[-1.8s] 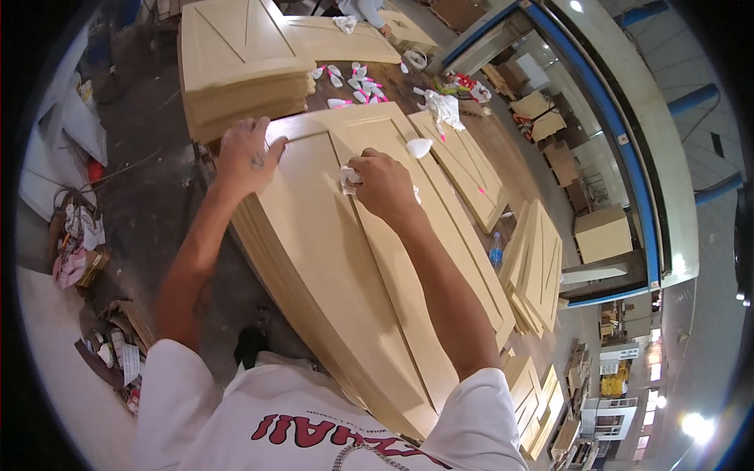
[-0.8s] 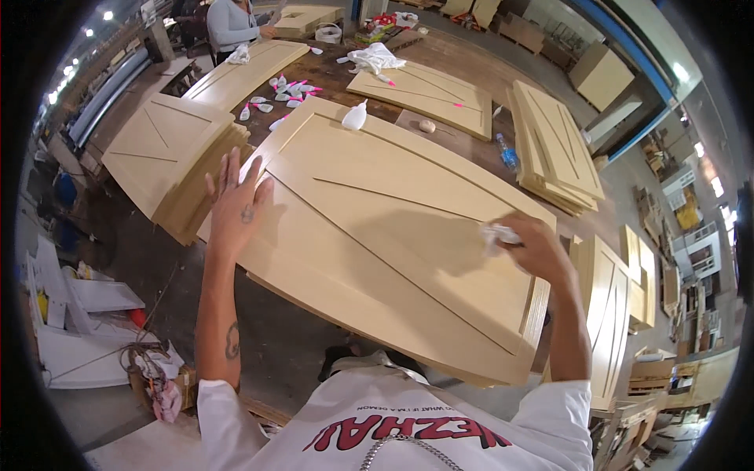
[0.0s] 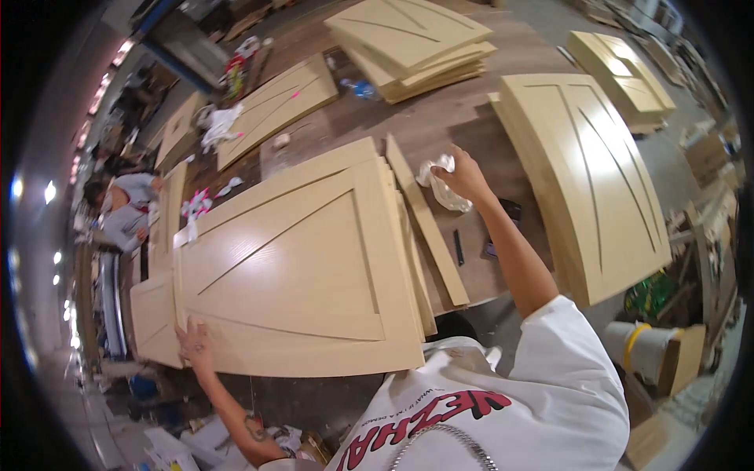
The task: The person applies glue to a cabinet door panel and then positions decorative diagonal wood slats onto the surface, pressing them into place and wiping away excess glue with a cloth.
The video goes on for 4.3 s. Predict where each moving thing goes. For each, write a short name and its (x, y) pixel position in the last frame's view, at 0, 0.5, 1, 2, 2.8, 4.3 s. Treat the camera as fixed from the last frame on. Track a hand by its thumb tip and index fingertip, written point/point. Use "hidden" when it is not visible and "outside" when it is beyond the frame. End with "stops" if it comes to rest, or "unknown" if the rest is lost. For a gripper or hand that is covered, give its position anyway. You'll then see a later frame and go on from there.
white glue bottle: (191, 230) (191, 230) (191, 230) (172, 289) (178, 296) (577, 133)
cabinet door with diagonal slats: (289, 271) (288, 273) (302, 273) (300, 273) (305, 281) (600, 266)
left hand: (201, 328)/(188, 319) (249, 368)/(233, 376) (196, 257)/(184, 256) (166, 289)/(173, 279) (176, 298)/(179, 291) (576, 134)/(570, 135)
right hand: (432, 167)/(443, 154) (353, 165)/(351, 136) (377, 176)/(379, 148) (406, 248)/(432, 223) (426, 267)/(448, 259) (642, 368)/(646, 364)

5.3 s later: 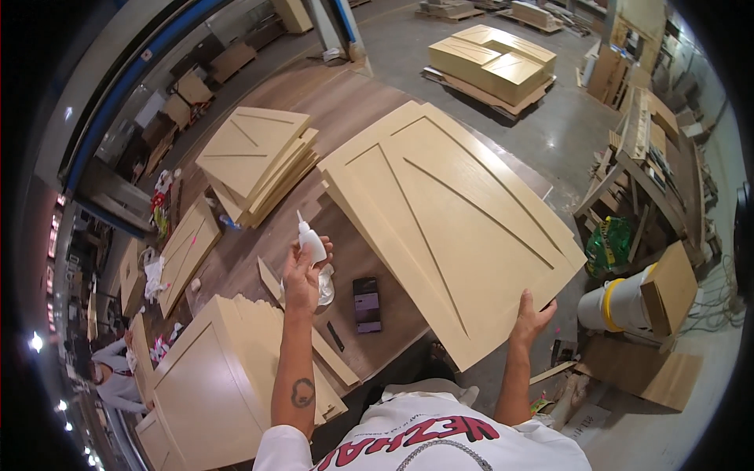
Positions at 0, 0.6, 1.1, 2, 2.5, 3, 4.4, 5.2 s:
white glue bottle: (310, 243) (310, 255) (358, 298) (324, 305) hidden hidden hidden hidden
cabinet door with diagonal slats: (454, 224) (444, 217) (427, 204) stops
plain framed cabinet door: (206, 394) (206, 394) (206, 394) (206, 394) (206, 394) (156, 420) (142, 317) (226, 408)
left hand: (306, 245)/(311, 239) (306, 259)/(311, 247) (351, 310)/(352, 297) (352, 438)/(357, 426) outside (188, 456)/(185, 454) (117, 427)/(116, 414) (155, 441)/(159, 421)
right hand: (527, 290)/(547, 291) (510, 266)/(543, 267) (488, 291)/(511, 267) (329, 310)/(330, 303) (341, 309)/(349, 293) (283, 382)/(287, 362) (219, 184)/(217, 164) (246, 299)/(230, 289)

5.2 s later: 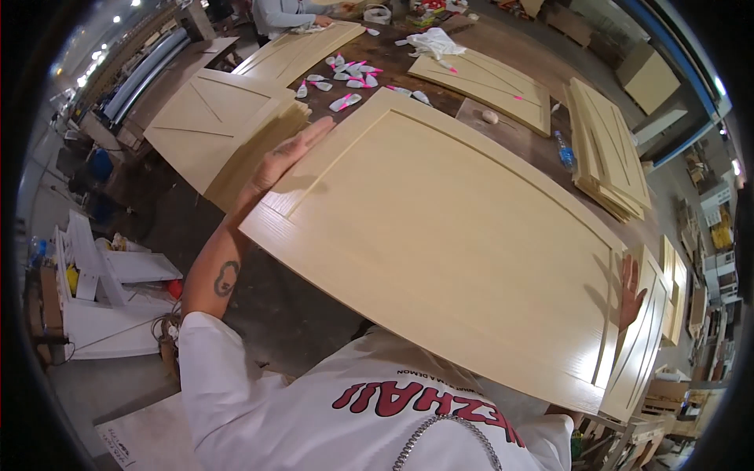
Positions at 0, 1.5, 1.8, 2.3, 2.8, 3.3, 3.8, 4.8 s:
plain framed cabinet door: (442, 241) (483, 260) (487, 255) (424, 249) (431, 254) (464, 248) (487, 250) (487, 250)
left hand: (296, 131)/(327, 123) (276, 169)/(272, 144) (237, 180)/(233, 177) (264, 186)/(260, 198) (252, 199)/(248, 204) (258, 148)/(251, 158) (255, 135)/(245, 140) (252, 144)/(244, 146)
right hand: (645, 290)/(631, 256) (550, 364)/(562, 355) (545, 370)/(551, 360) (563, 383)/(561, 381) (547, 381)/(554, 370) (550, 337)/(551, 333) (540, 291)/(544, 288) (551, 269)/(560, 276)

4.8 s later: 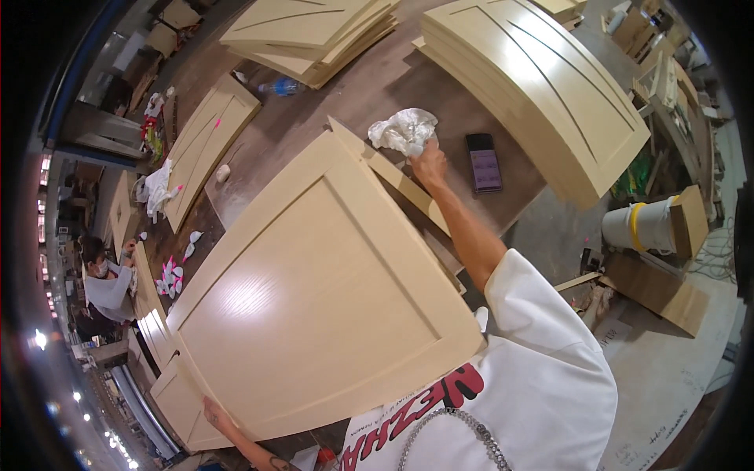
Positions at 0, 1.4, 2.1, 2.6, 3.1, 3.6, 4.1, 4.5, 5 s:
white glue bottle: (426, 144) (202, 364) (199, 371) (200, 377) (211, 357) (295, 271) (357, 214) (341, 200) (337, 210)
plain framed cabinet door: (306, 300) (281, 314) (284, 319) (282, 323) (283, 317) (281, 324) (310, 318) (306, 317) (304, 312)
left hand: (203, 399)/(206, 398) (216, 390)/(222, 373) (216, 395)/(222, 376) (211, 398)/(219, 376) (219, 393)/(223, 374) (201, 374)/(218, 377) (189, 356)/(199, 355) (184, 354)/(197, 355) (183, 354)/(197, 354)
right hand: (407, 156)/(423, 143) (217, 355)/(209, 348) (218, 352)/(203, 356) (222, 360)/(206, 362) (228, 348)/(224, 340) (320, 266)/(326, 245) (384, 213)/(383, 196) (375, 203)/(367, 189) (374, 214)/(359, 199)

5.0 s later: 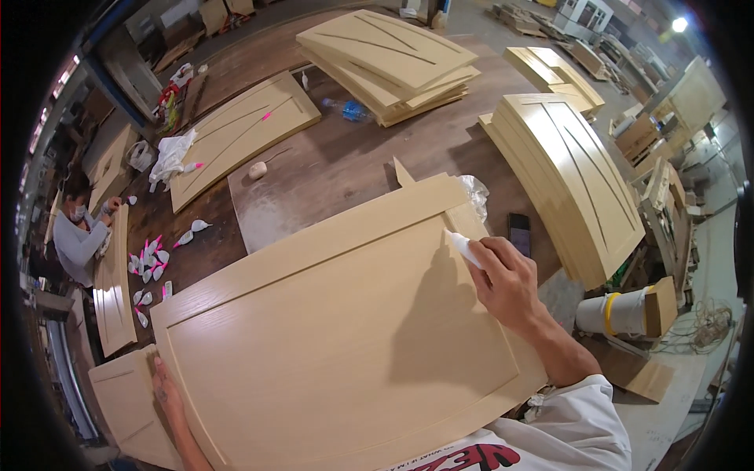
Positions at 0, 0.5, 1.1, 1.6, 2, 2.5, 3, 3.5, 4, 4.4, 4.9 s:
white glue bottle: (465, 248) (462, 251) (463, 244) (470, 240) (543, 335) (529, 383) (522, 384) (540, 372) (535, 260) (466, 226) (473, 229)
plain framed cabinet door: (342, 347) (337, 345) (337, 340) (351, 351) hidden hidden hidden hidden (329, 334) stops
right hand: (474, 262)/(473, 244) (473, 262)/(471, 245) (480, 253)/(473, 239) (492, 242)/(484, 230) (544, 341)/(552, 325) (541, 394)/(536, 379) (537, 394)/(530, 380) (539, 384)/(542, 369) (526, 272)/(523, 261) (462, 234)/(466, 227) (514, 239)/(522, 225)

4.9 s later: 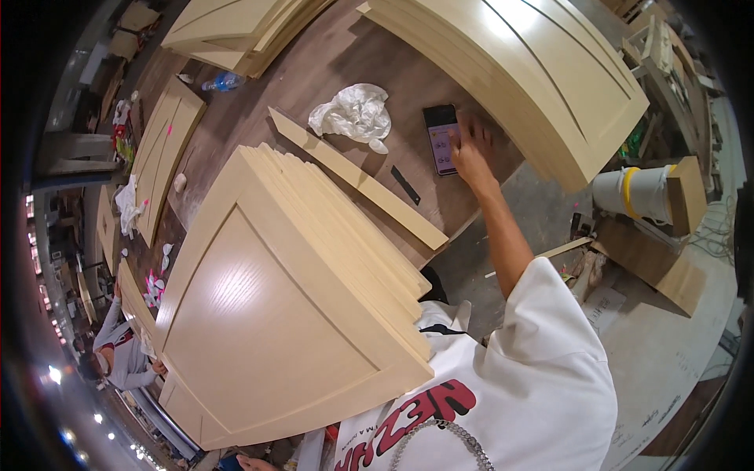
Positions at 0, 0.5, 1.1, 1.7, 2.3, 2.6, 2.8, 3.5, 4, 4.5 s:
long wood slat, cream face and dark back: (357, 178) (357, 178) (357, 178) (346, 180) (353, 194) (311, 146) (234, 172) (199, 375) (199, 318) (195, 290)
left hand: (235, 457)/(233, 456) (211, 454)/(204, 450) (186, 432)/(178, 422) (192, 431)/(186, 421) (182, 428)/(174, 413) (175, 411)/(165, 386) (185, 381)/(164, 364) (254, 368)/(225, 340) (205, 301)/(220, 301) (185, 273)/(203, 280)
right hand: (449, 135)/(457, 115) (410, 201)/(421, 166) (409, 229)/(400, 196) (408, 236)/(402, 207) (413, 233)/(389, 200) (476, 233)/(401, 194) (448, 289)/(373, 226) (320, 322)/(262, 324) (286, 254)/(270, 217) (391, 182)/(387, 174)

